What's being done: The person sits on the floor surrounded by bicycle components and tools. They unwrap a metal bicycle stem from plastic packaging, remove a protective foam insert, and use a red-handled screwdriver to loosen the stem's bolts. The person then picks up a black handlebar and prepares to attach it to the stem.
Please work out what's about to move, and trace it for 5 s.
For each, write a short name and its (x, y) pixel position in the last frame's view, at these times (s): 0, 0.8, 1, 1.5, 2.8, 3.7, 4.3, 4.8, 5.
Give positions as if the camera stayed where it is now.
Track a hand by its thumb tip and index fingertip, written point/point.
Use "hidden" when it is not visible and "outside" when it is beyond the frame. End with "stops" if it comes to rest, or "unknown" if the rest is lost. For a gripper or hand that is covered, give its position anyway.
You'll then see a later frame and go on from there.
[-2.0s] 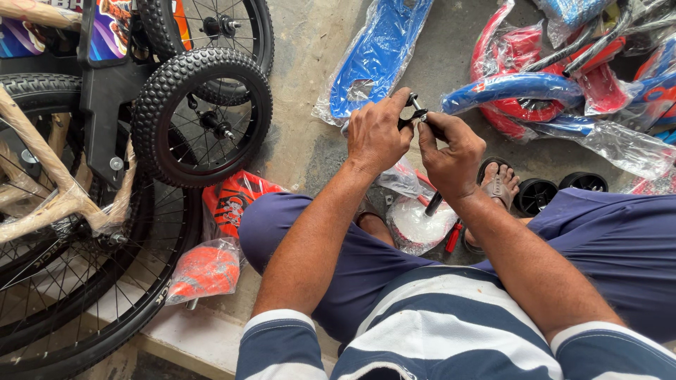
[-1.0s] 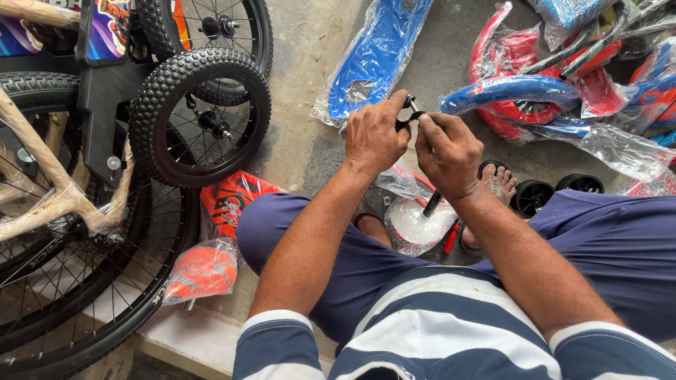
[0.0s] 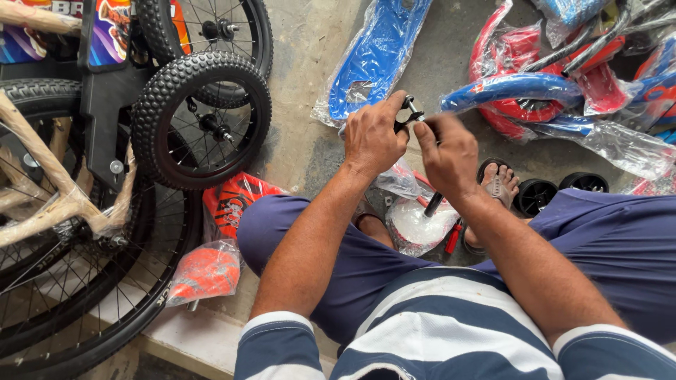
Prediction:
plastic-wrapped black and red backrest with metal clamp: (399, 176) (411, 151) (423, 152) (422, 148) (377, 203) (465, 144) (404, 240) (495, 235) (517, 250)
plastic-wrapped red and white saddle with black post: (420, 225) (420, 225) (420, 225) (420, 225) (454, 240) (423, 217) (472, 299) (434, 294) (428, 307)
left hand: (404, 125)/(403, 90) (393, 141)/(400, 101) (386, 144)/(389, 107) (382, 147)/(389, 113) (407, 167)/(405, 144) (415, 199)/(400, 174) (369, 274)/(365, 231) (295, 259)/(355, 244) (305, 266)/(355, 249)
right hand: (416, 125)/(427, 129) (453, 132)/(458, 133) (469, 138)/(458, 148) (462, 136)/(451, 142) (439, 202)/(448, 200) (415, 196)/(408, 130) (448, 303)/(448, 251) (415, 289)/(412, 249) (413, 308)/(408, 258)

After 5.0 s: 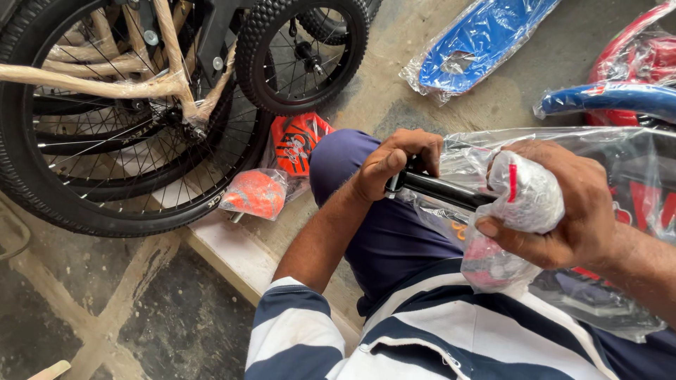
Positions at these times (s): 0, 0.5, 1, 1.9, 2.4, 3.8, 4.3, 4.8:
plastic-wrapped black and red backrest with metal clamp: (623, 195) (605, 229) (441, 160) (446, 161) (445, 163) (461, 143) (468, 116) (466, 130)
plastic-wrapped red and white saddle with black post: (512, 220) (509, 193) (566, 153) (480, 202) stops
red-handled pliers: (486, 169) (486, 169) (486, 169) hidden hidden (478, 154) (496, 151) (619, 105)
left hand: (396, 157)/(429, 176) (394, 136)/(432, 161) (461, 162)/(456, 120) (473, 133)/(485, 103) (472, 133)/(484, 110) (484, 143)/(472, 110) (458, 144)/(481, 113) (459, 135)/(468, 118)
right hand: (486, 227)/(499, 178) (492, 176)/(492, 155) (568, 127)/(567, 108) (505, 136)/(480, 144) (486, 134)/(496, 135) (480, 174)/(481, 168) (465, 165)/(476, 170) (570, 164)/(564, 137)

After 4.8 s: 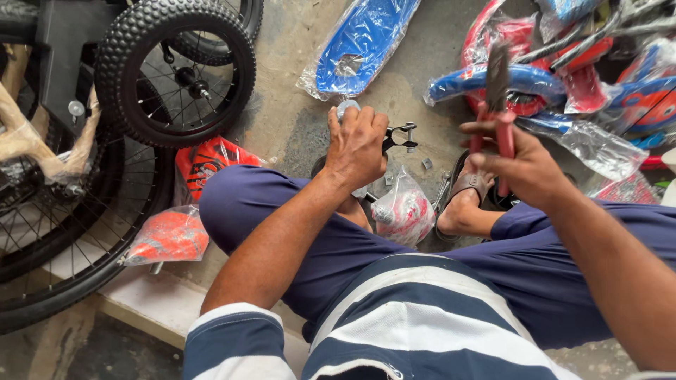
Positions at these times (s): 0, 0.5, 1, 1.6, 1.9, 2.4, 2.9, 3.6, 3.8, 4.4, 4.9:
plastic-wrapped black and red backrest with metal clamp: (380, 139) (392, 141) (395, 139) (387, 135) (377, 140) (380, 150) (410, 149) (551, 276) (539, 267) (432, 213) (565, 246)
plastic-wrapped red and white saddle with black post: (404, 211) (404, 211) (404, 211) (404, 211) (404, 211) (419, 215) (529, 183) (558, 325) (513, 296) (507, 284) (487, 277)
red-handled pliers: (496, 111) (454, 120) (451, 113) (464, 110) (434, 144) stops
left hand: (376, 145)/(379, 127) (379, 146)/(385, 127) (378, 150)/(385, 135) (381, 148)/(378, 126) (388, 150)/(381, 118) (381, 149)/(390, 109) (388, 158)/(362, 137) (350, 169)/(391, 168) (374, 178)/(390, 186) (392, 203)/(384, 206) (389, 186)/(383, 196)
right hand: (476, 159)/(468, 133) (473, 140)/(485, 115) (505, 110)/(507, 103) (482, 138)/(477, 115) (422, 158)/(442, 162) (382, 243)/(378, 211) (505, 177)/(528, 153) (539, 219)/(528, 211) (509, 192)/(505, 189) (515, 187)/(518, 191) (497, 262)/(508, 188)

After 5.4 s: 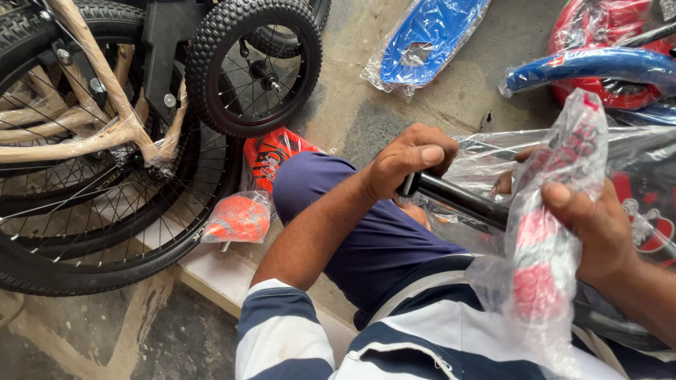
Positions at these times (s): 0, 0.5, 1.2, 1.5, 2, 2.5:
plastic-wrapped black and red backrest with metal clamp: (634, 211) (618, 184) (622, 186) (464, 203) (476, 221) (484, 233)
plastic-wrapped red and white saddle with black post: (549, 222) (535, 205) (527, 191) (581, 202) (616, 229) (634, 238)
left hand: (435, 153)/(423, 176) (433, 157)/(428, 178) (416, 123)/(451, 140) (451, 175)/(473, 124) (468, 188)/(485, 138) (498, 189)/(496, 133)
right hand: (556, 192)/(524, 157) (552, 159)/(510, 154) (552, 142)/(520, 133) (570, 125)/(544, 107) (572, 122)/(554, 102) (564, 106)/(552, 90)

